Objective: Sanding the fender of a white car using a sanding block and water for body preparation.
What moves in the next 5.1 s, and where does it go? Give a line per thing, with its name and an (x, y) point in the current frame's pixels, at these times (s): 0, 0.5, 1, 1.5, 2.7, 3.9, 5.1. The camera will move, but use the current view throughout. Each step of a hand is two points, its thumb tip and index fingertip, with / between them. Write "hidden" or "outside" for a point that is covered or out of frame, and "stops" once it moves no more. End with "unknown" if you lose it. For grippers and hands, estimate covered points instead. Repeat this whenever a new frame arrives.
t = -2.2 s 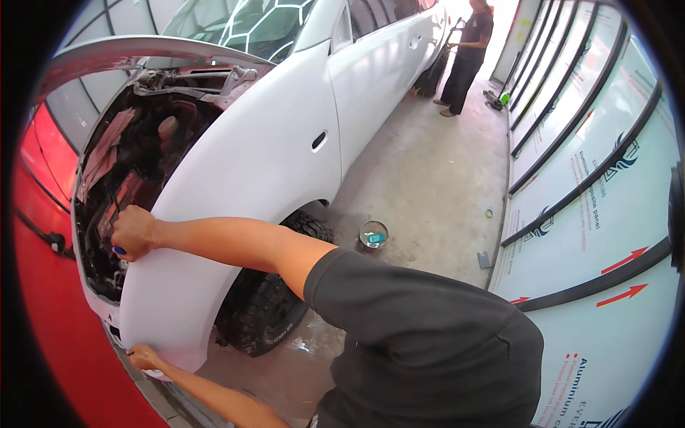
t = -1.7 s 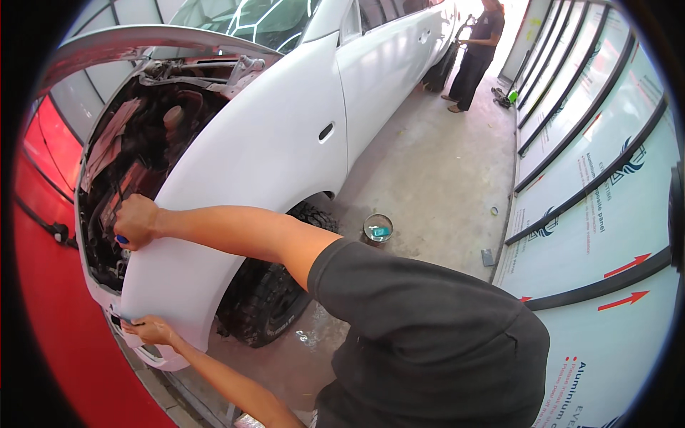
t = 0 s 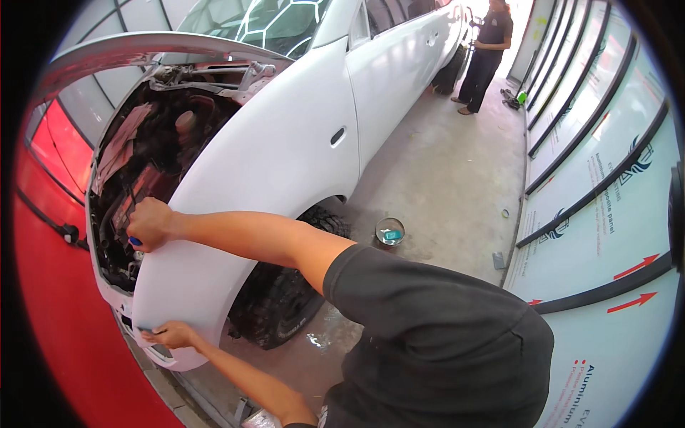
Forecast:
gray sanding block: (147, 330) (138, 340) (141, 333) (138, 338) (146, 338) (200, 338) (162, 333)
dark blue cloth: (135, 242) (135, 240) (133, 241) (136, 240) (142, 230) stops
left hand: (138, 334)/(128, 336) (144, 335)/(142, 338) (138, 337)/(132, 339) (141, 335)/(136, 338) (163, 334)/(151, 340) (201, 339)/(191, 342) (172, 332)/(158, 337)

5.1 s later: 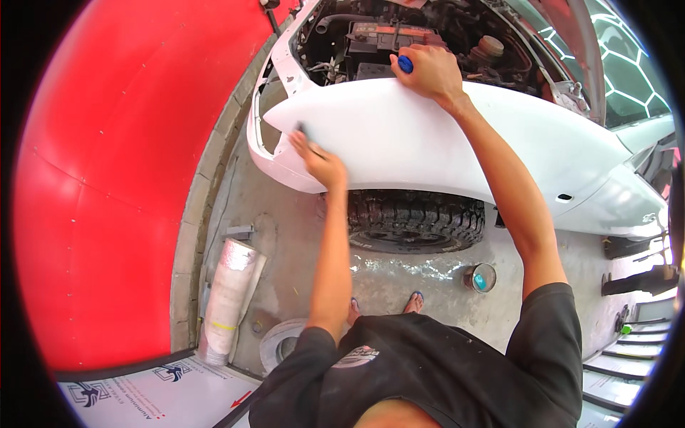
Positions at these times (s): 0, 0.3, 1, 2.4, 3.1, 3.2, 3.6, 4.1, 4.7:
gray sanding block: (304, 133) (322, 142) (304, 131) (267, 107) (265, 107) (284, 121) (286, 121) (262, 112) (304, 127)
dark blue cloth: (406, 64) (404, 64) (389, 59) (388, 57) (388, 58) (387, 59) (388, 60) (390, 60) (398, 61)
left hand: (314, 143)/(295, 132) (318, 147)/(303, 133) (294, 125)/(281, 115) (276, 114)/(268, 112) (274, 114)/(266, 110) (276, 115)/(265, 108) (279, 115)/(267, 109) (272, 115)/(265, 114) (301, 130)/(287, 119)

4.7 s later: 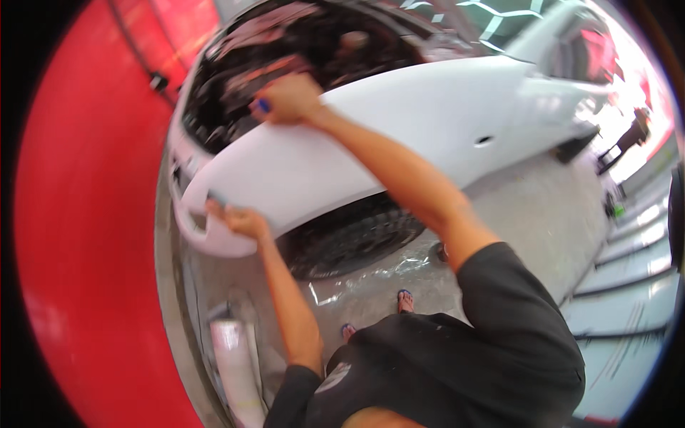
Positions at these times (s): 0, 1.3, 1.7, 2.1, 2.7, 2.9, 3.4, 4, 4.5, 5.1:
gray sanding block: (216, 199) (212, 233) (222, 235) (274, 233) (281, 231) (270, 240) (271, 236) (269, 227) (267, 229) (230, 237)
left hand: (214, 203)/(200, 198) (225, 232)/(216, 234) (238, 236)/(231, 237) (281, 232)/(272, 232) (285, 231)/(289, 223) (281, 236)/(281, 229) (280, 234)/(285, 229) (282, 229)/(263, 229) (272, 230)/(256, 232) (250, 237)/(238, 238)

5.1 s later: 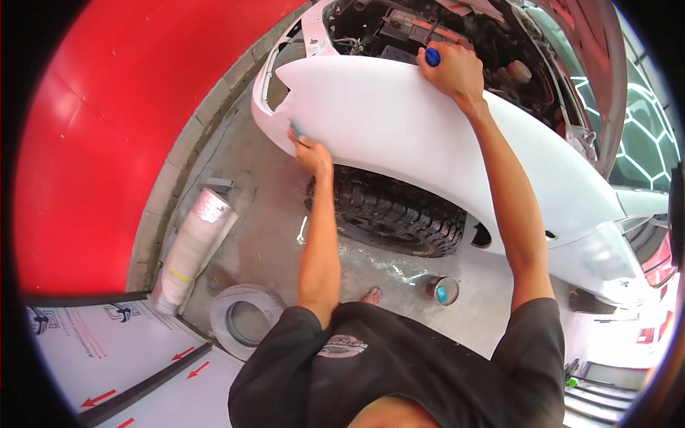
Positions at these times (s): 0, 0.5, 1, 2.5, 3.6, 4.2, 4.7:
gray sanding block: (295, 131) (313, 132) (282, 111) (298, 68) (325, 56) (292, 63) (338, 90)
left hand: (313, 145)/(300, 137) (307, 131)/(294, 119) (298, 120)/(287, 111) (314, 79)/(297, 66) (325, 67)/(314, 53) (307, 73)/(299, 65) (333, 90)/(310, 73)

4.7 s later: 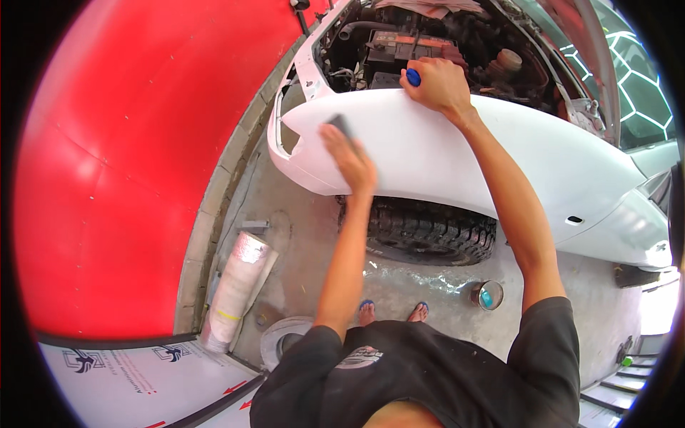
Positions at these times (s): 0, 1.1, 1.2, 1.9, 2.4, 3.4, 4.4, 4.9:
gray sanding block: (340, 127) (336, 144) (344, 149) (341, 134) (358, 138) (314, 157) (484, 291) hidden
dark blue cloth: (413, 77) (410, 78) (410, 78) (410, 78) (419, 79) (523, 310) (485, 304) (478, 296)
left hand: (336, 128)/(311, 116) (337, 134)/(309, 127) (348, 141)/(319, 132) (355, 136)/(324, 122) (373, 142)/(341, 119) (336, 152)/(314, 148) (482, 292)/(485, 291) (477, 288)/(473, 287)
right hand: (406, 76)/(414, 76) (405, 77)/(413, 77) (405, 77)/(414, 77) (406, 74)/(416, 78) (410, 75)/(418, 75) (541, 291)/(531, 296) (492, 300)/(488, 303) (478, 291)/(482, 292)

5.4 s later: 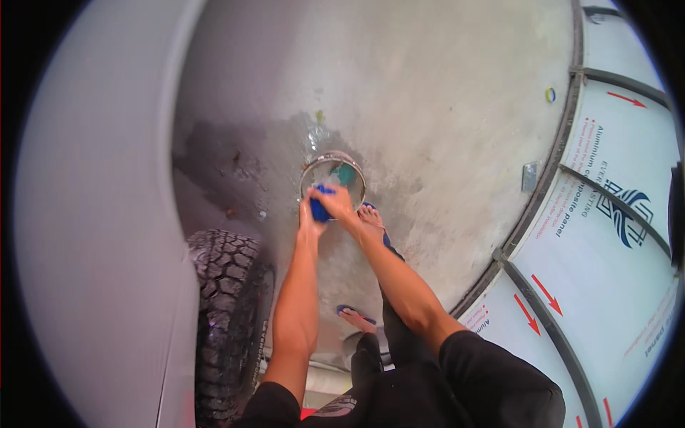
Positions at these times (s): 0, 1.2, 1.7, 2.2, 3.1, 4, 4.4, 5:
dark blue cloth: (320, 205) outside hidden hidden hidden hidden hidden hidden
left hand: (310, 187)/(323, 187) outside outside outside outside outside outside outside
right hand: (309, 191)/(320, 192) outside unknown

